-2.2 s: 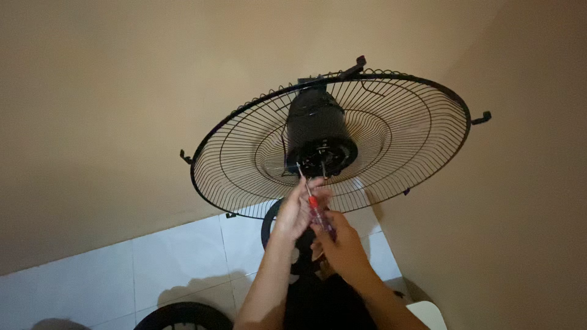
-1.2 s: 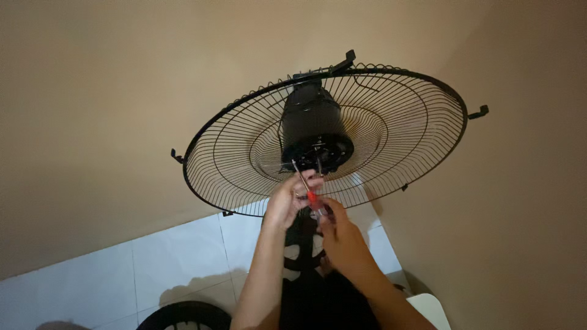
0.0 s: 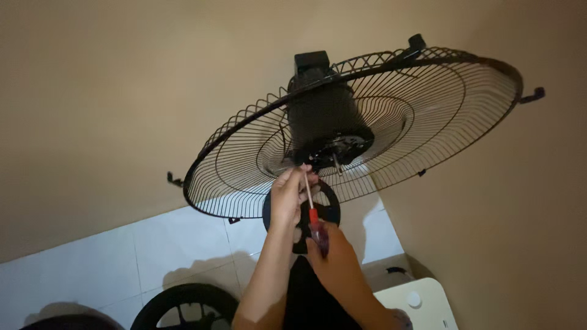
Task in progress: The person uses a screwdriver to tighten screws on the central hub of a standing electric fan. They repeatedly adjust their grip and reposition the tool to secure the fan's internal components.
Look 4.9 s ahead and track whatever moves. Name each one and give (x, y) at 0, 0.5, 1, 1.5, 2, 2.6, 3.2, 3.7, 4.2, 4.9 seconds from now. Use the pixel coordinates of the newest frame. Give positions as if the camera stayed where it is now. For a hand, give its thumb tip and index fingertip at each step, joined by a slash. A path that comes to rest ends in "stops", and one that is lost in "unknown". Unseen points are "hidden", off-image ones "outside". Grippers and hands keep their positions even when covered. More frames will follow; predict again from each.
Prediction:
red and purple screwdriver: (314, 218) (343, 185) (338, 203) (338, 188) (335, 189) (334, 184) (339, 180) (333, 176) stops
black standing fan with wire grille: (332, 139) (332, 139) (332, 139) (332, 139) (332, 139) (341, 127) stops
small silver screw: (304, 167) (315, 168) (308, 179) (304, 179) hidden hidden hidden (308, 157) stops
left hand: (302, 167)/(310, 170) (314, 176)/(320, 178) (306, 184)/(305, 179) (300, 184)/(299, 180) (293, 218)/(294, 210) (271, 214)/(276, 203) (267, 215)/(273, 203) (267, 215)/(274, 203) (267, 213)/(273, 201) (262, 215)/(275, 201)
right hand: (309, 242)/(317, 228) (320, 184)/(323, 173) (309, 193)/(310, 184) (306, 183)/(310, 179) (305, 175)/(309, 170) (307, 170)/(310, 166) (309, 168)/(312, 163) (308, 166)/(310, 160) (307, 162)/(312, 159) (311, 161)/(314, 159)

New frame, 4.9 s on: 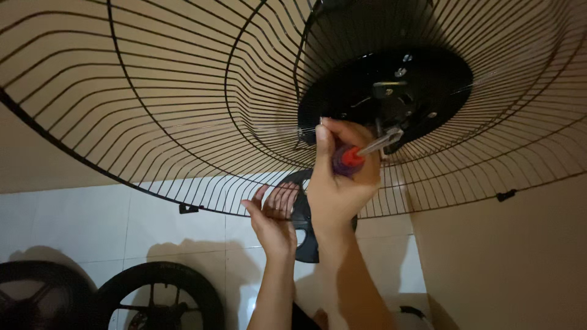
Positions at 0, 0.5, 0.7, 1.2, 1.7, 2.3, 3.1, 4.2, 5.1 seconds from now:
red and purple screwdriver: (354, 157) (344, 184) (364, 210) (422, 196) (430, 194) (431, 187) (429, 181) (405, 223) (412, 219)
black standing fan with wire grille: (385, 93) (376, 98) (382, 111) (375, 113) (375, 113) (375, 113) (375, 98) (385, 108) (384, 101)
small silver screw: (321, 120) (327, 143) (339, 167) (359, 172) (377, 177) (376, 171) hidden hidden hidden
left hand: (242, 202)/(267, 187) (241, 202)/(265, 186) (243, 201)/(267, 186) (321, 209)/(308, 210) (351, 170)/(347, 162) (298, 223)/(276, 228) (258, 198)/(271, 176) (329, 185)/(332, 175) (332, 180)/(333, 170)
right hand: (321, 127)/(327, 124) (329, 145)/(339, 143) (340, 174)/(348, 173) (376, 182)/(377, 180) (381, 184)/(390, 181) (378, 176)/(390, 172) (375, 173)/(382, 172) (387, 212)/(380, 213) (389, 213)/(384, 216)

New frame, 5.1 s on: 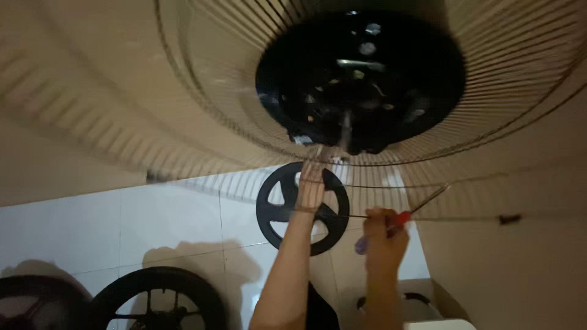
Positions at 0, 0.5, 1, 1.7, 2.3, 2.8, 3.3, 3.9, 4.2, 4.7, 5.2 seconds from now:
red and purple screwdriver: (401, 219) (405, 195) (430, 224) (363, 193) (346, 224) (321, 187) (388, 217) (413, 252) (405, 265) (417, 238) (401, 206)
black standing fan with wire grille: (360, 78) (315, 72) (321, 68) (321, 74) (340, 68) (351, 79) (362, 80) (362, 80) (362, 80) (362, 80) (353, 83)
left hand: (322, 172)/(323, 161) (315, 175)/(310, 158) (317, 174)/(317, 165) (319, 180)/(320, 169) (322, 181)/(321, 171) (323, 181)/(322, 171) (325, 225)/(325, 220) (366, 254)/(373, 249) (372, 249)/(379, 258) (296, 232)/(306, 238) (306, 177)/(308, 176)
right hand: (375, 213)/(370, 215) (382, 191)/(379, 200) (396, 210)/(416, 207) (340, 195)/(348, 187) (330, 231)/(343, 221) (314, 192)/(324, 163) (354, 218)/(359, 205) (387, 259)/(391, 244) (386, 261)/(389, 242) (396, 216)/(425, 202) (375, 199)/(386, 186)

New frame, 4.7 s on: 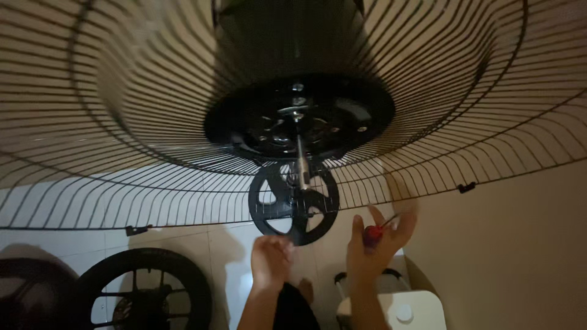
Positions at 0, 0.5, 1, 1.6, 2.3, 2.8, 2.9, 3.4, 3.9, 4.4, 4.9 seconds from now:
red and purple screwdriver: (372, 235) (358, 205) (341, 215) (356, 209) (237, 197) (235, 217) (231, 214) (238, 217) (292, 259) (296, 237) (275, 250)
black standing fan with wire grille: (299, 112) (288, 101) (301, 95) (306, 137) (348, 94) (345, 92) (354, 89) (338, 82) (229, 104) stops
left hand: (266, 231)/(276, 236) (272, 177)/(275, 175) (308, 177)/(309, 160) (254, 169)/(256, 155) (252, 114)/(252, 106) (254, 116)/(256, 109) (256, 116)/(258, 109) (242, 170)/(246, 164) (244, 257)/(257, 246) (211, 182)/(231, 171) (196, 166)/(230, 156)
right hand: (352, 216)/(380, 199) (333, 200)/(345, 185) (317, 208)/(333, 193) (332, 207)/(346, 203) (233, 197)/(230, 171) (242, 223)/(235, 204) (246, 217)/(236, 198) (238, 229)/(241, 208) (274, 269)/(282, 246) (279, 254)/(297, 218) (273, 274)/(274, 233)

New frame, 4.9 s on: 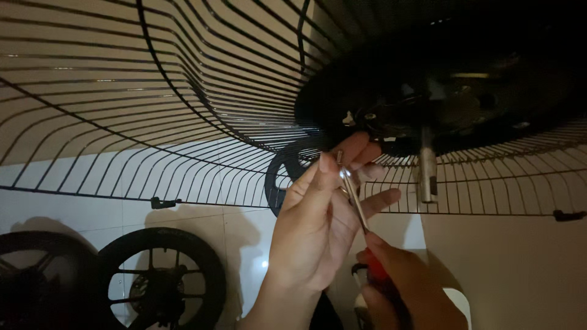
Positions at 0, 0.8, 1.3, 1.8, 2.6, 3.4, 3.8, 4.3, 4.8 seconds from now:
red and purple screwdriver: (374, 259) (369, 266) (370, 257) (367, 249) (355, 259) (365, 232) (362, 242) (364, 299) (376, 259)
small silver screw: (342, 165) (339, 170) (339, 151) (341, 136) (337, 116) outside stops
left hand: (321, 155)/(364, 145) (322, 167)/(354, 164) (325, 153)/(363, 155) (330, 139)/(372, 150) (324, 129)/(364, 121) (266, 163)/(278, 140) (293, 139)/(321, 133) (383, 139)/(424, 146) (377, 138)/(405, 141)
right hand: (369, 287)/(375, 240) (366, 298)/(374, 254) (369, 293)/(379, 245) (362, 285)/(373, 228) (376, 295)/(364, 231) (361, 242)/(344, 228) (333, 240)/(347, 219) (415, 288)/(335, 259) outside/(395, 304)

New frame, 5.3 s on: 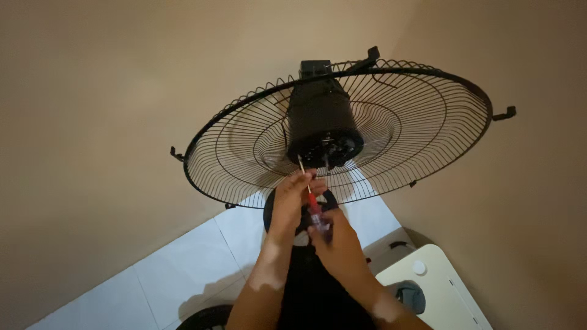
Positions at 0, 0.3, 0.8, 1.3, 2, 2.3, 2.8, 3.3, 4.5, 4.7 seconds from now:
red and purple screwdriver: (314, 204) (315, 205) (315, 206) (315, 204) (292, 190) (300, 186) (314, 197) (309, 189) (302, 186) (303, 189)
black standing fan with wire grille: (325, 137) (325, 137) (325, 137) (325, 137) (325, 137) (322, 136) (324, 131) (319, 126) (310, 123) (310, 125)
left hand: (307, 172)/(314, 170) (298, 174)/(311, 167) (302, 174)/(314, 173) (305, 179)/(313, 173) (239, 151)/(242, 153) (234, 136)/(219, 130) (231, 189)/(227, 183) (230, 187)/(222, 181) stops
right hand: (312, 226)/(324, 215) (324, 212)/(316, 215) (327, 210)/(318, 219) (325, 201)/(312, 213) (288, 204)/(295, 199) (295, 202)/(304, 196) (312, 214)/(318, 207) (305, 204)/(314, 191) (307, 183)/(295, 191) (298, 195)/(302, 192)

